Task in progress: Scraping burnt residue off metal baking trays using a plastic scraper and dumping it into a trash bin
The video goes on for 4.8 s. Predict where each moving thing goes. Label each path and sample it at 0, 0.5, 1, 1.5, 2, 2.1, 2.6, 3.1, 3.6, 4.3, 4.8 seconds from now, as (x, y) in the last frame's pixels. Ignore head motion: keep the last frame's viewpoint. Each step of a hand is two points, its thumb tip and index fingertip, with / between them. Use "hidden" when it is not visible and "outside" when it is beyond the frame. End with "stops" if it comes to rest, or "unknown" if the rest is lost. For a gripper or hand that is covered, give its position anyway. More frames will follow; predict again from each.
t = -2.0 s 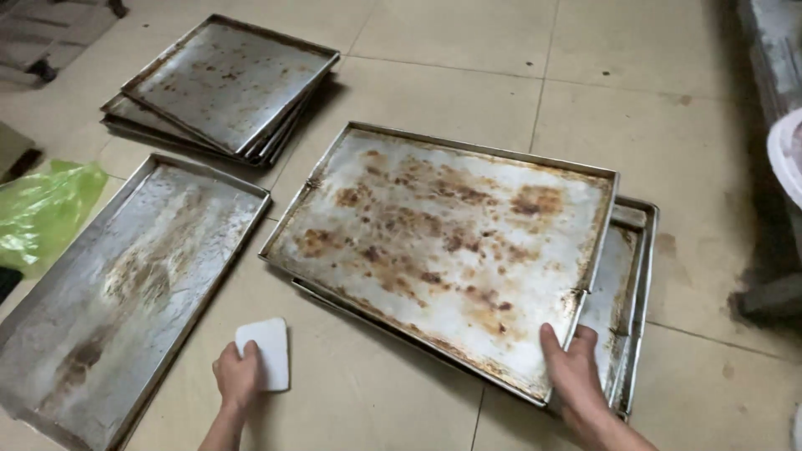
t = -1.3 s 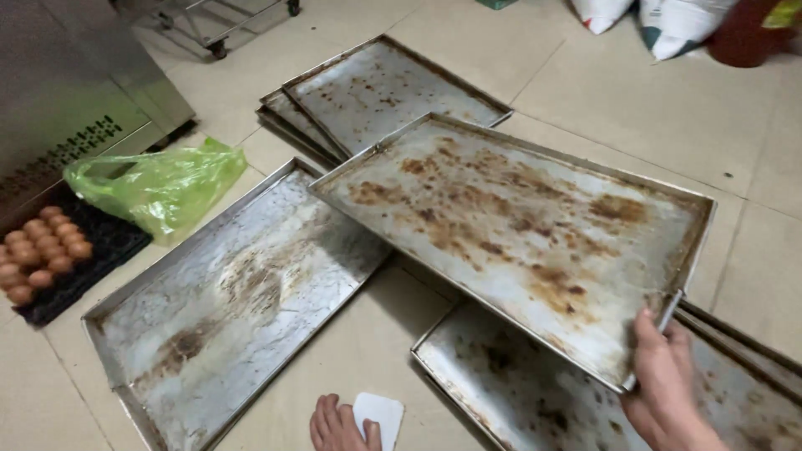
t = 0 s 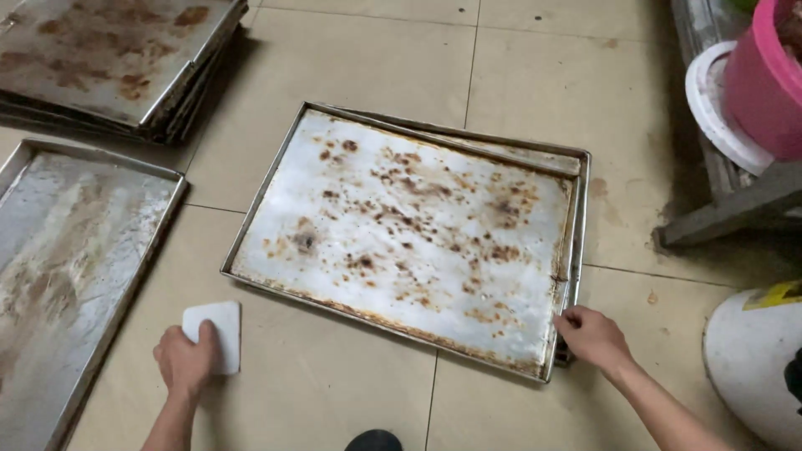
white plastic scraper: (213, 337) (260, 227) (425, 267) (290, 237) (282, 226) (315, 241) (298, 246) (350, 250) (298, 266) (297, 241) (287, 242)
metal baking tray with small brown speckles: (407, 232) (436, 234) (418, 238) (420, 241) (432, 252) (432, 251) (424, 251) (410, 238) (431, 245) (419, 248) (419, 255)
left hand: (205, 319)/(184, 333) (255, 226)/(242, 210) (419, 283)/(422, 258) (288, 242)/(289, 217) (290, 242)/(293, 218) (304, 254)/(308, 228) (298, 253)/(292, 229) (356, 244)/(342, 231) (305, 262)/(294, 255) (290, 243)/(284, 241) (283, 252)/(277, 249)
right hand: (556, 319)/(564, 327) (568, 333)/(573, 343) (558, 336)/(562, 351) (557, 341)/(562, 353) (568, 352)/(570, 366) (566, 351)/(568, 365) (562, 351)/(566, 368) (555, 348)/(561, 355) (480, 336)/(503, 278) (455, 340)/(477, 279) (456, 344)/(478, 281)

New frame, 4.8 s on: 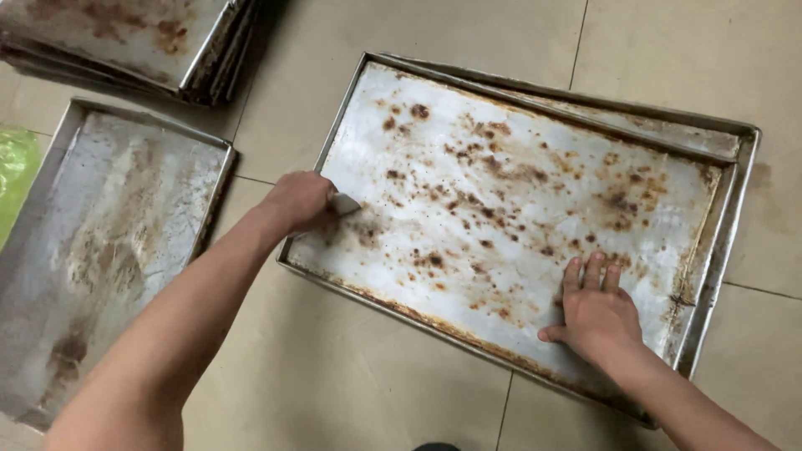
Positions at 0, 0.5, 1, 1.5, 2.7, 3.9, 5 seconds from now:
white plastic scraper: (342, 204) (382, 234) (509, 262) (320, 158) (584, 205) (576, 134) (528, 176)
metal baking tray with small brown speckles: (501, 219) (508, 216) (492, 207) (498, 202) (486, 214) (481, 203) (469, 205)
left hand: (339, 218)/(332, 212) (363, 229)/(364, 231) (500, 277)/(496, 254) (332, 154)/(313, 129) (559, 208)/(570, 188) (568, 132)/(574, 111) (509, 175)/(534, 164)
right hand: (545, 332)/(578, 258) (546, 332)/(581, 259) (676, 291)/(718, 257) (664, 298)/(704, 273) (651, 310)/(693, 282) (635, 305)/(673, 276) (637, 304)/(646, 275)

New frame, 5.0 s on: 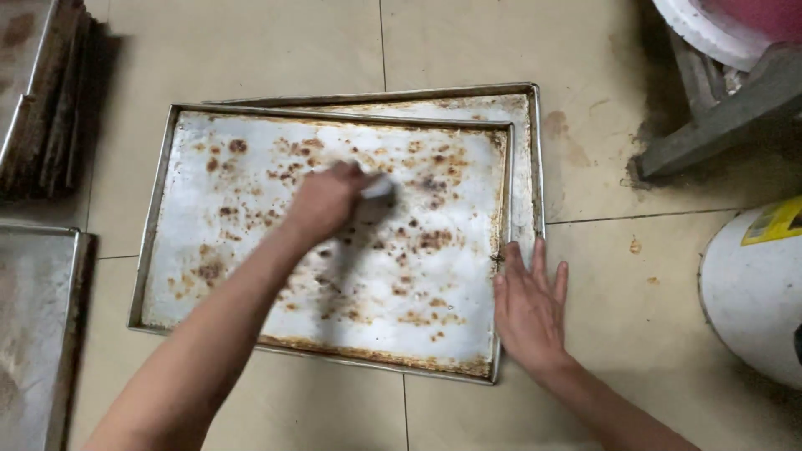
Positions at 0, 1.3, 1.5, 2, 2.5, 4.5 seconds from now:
white plastic scraper: (376, 189) (409, 310) (430, 322) (256, 274) (322, 290) (387, 195)
metal baking tray with small brown speckles: (326, 232) (270, 257) (272, 263) (269, 254) (274, 260) (267, 271)
left hand: (356, 194)/(379, 177) (411, 320)/(399, 290) (428, 323)/(415, 289) (263, 278)/(244, 249) (328, 288)/(307, 259) (367, 196)/(366, 156)
right hand: (502, 276)/(510, 246) (463, 314)/(464, 311) (462, 313)/(463, 312) (461, 318)/(463, 316) (463, 314)/(466, 312) outside

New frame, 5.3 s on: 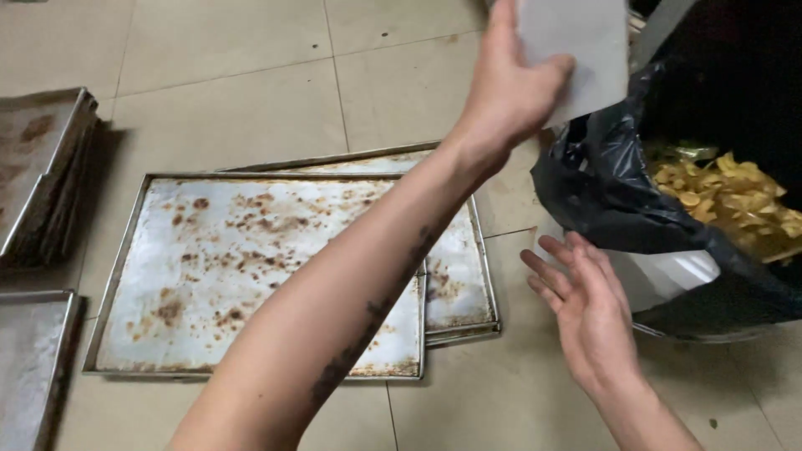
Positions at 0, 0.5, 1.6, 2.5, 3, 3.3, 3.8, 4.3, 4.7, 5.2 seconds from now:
white plastic scraper: (573, 53) (682, 110) (687, 104) (691, 254) (544, 248) (196, 304) (173, 436) (192, 434) (187, 431) (164, 441)
metal baking tray with small brown speckles: (257, 269) (257, 269) (257, 269) (257, 269) (257, 269) (278, 267) (280, 251) (225, 200) outside outside
white trash bucket with black liner: (689, 219) (718, 221) (712, 226) (720, 208) (551, 276) stops
left hand: (558, 66)/(539, 15) (604, 132)/(676, 98) (611, 123)/(675, 91) (658, 272)/(712, 259) (497, 254)/(538, 233) (193, 304)/(167, 295) (156, 443)/outside (178, 434)/(161, 448) (173, 430)/(149, 442) (151, 431)/outside
right hand: (578, 253)/(560, 236) (618, 256)/(607, 264) (707, 322)/(700, 331) (632, 310)/(627, 302) (459, 326)/(449, 329) (429, 300)/(449, 291) (418, 257)/(419, 265) (362, 181)/(373, 191) (1, 165)/(46, 145) (385, 274)/(391, 253)

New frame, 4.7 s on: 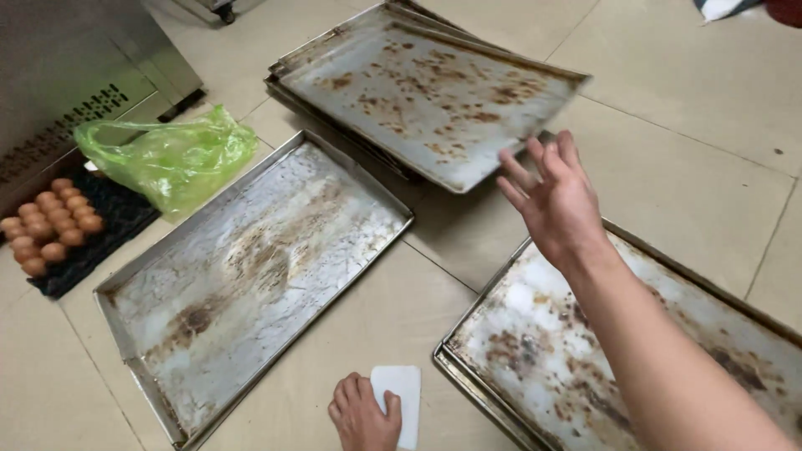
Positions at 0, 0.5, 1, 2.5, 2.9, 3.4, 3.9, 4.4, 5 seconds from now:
white plastic scraper: (397, 405) (379, 395) (392, 343) (492, 302) (516, 288) (544, 271) (659, 383) (582, 239) (621, 284)
metal baking tray with small brown speckles: (426, 94) (402, 107) stops
metal baking tray with dark burnt streaks: (576, 357) (576, 357) (572, 359) (560, 377) (554, 381) (541, 392) (538, 399) (527, 395) (511, 372)
left hand: (390, 393)/(368, 382) (381, 381)/(354, 382) (388, 331)/(373, 333) (497, 298)/(493, 284) outside (545, 270)/(539, 262) (657, 383)/(643, 377) (589, 251)/(570, 242) (623, 299)/(617, 286)
right hand: (553, 155)/(562, 143) outside outside outside outside outside outside outside outside

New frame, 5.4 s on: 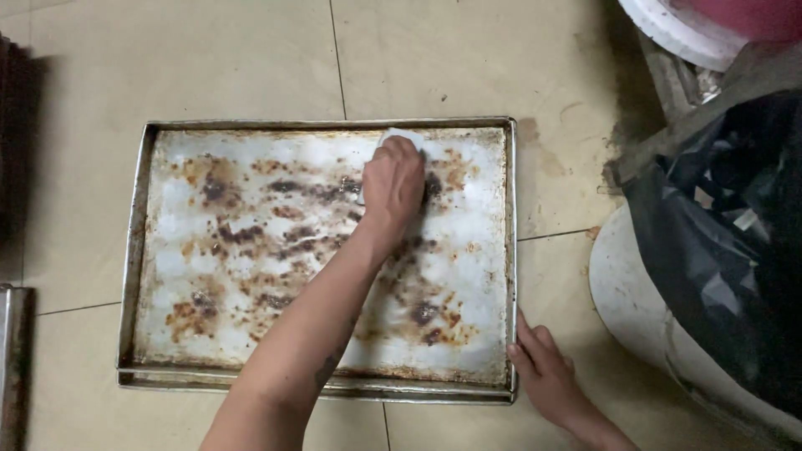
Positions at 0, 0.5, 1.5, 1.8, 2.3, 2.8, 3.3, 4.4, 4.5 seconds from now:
white plastic scraper: (399, 150) (484, 220) (451, 230) (445, 347) (420, 330) (285, 343) (438, 351) (494, 270) (720, 203)
metal baking tray with dark burnt streaks: (326, 251) (329, 271) (296, 283) (292, 304) (295, 308) (282, 319) (274, 313) outside outside
left hand: (401, 154)/(396, 152) (482, 229)/(493, 201) (461, 258)/(463, 210) (433, 343)/(450, 323) (415, 342)/(404, 316) (294, 340)/(266, 315) (441, 364)/(429, 335) (488, 271)/(462, 192) (727, 230)/(620, 79)
right hand: (512, 352)/(515, 311) (512, 352)/(513, 311) (477, 353)/(475, 318) (473, 351)/(476, 321) (464, 356)/(469, 330) (463, 360)/(466, 319) (466, 338)/(460, 343) (482, 316)/(472, 299) (473, 325)/(461, 301)

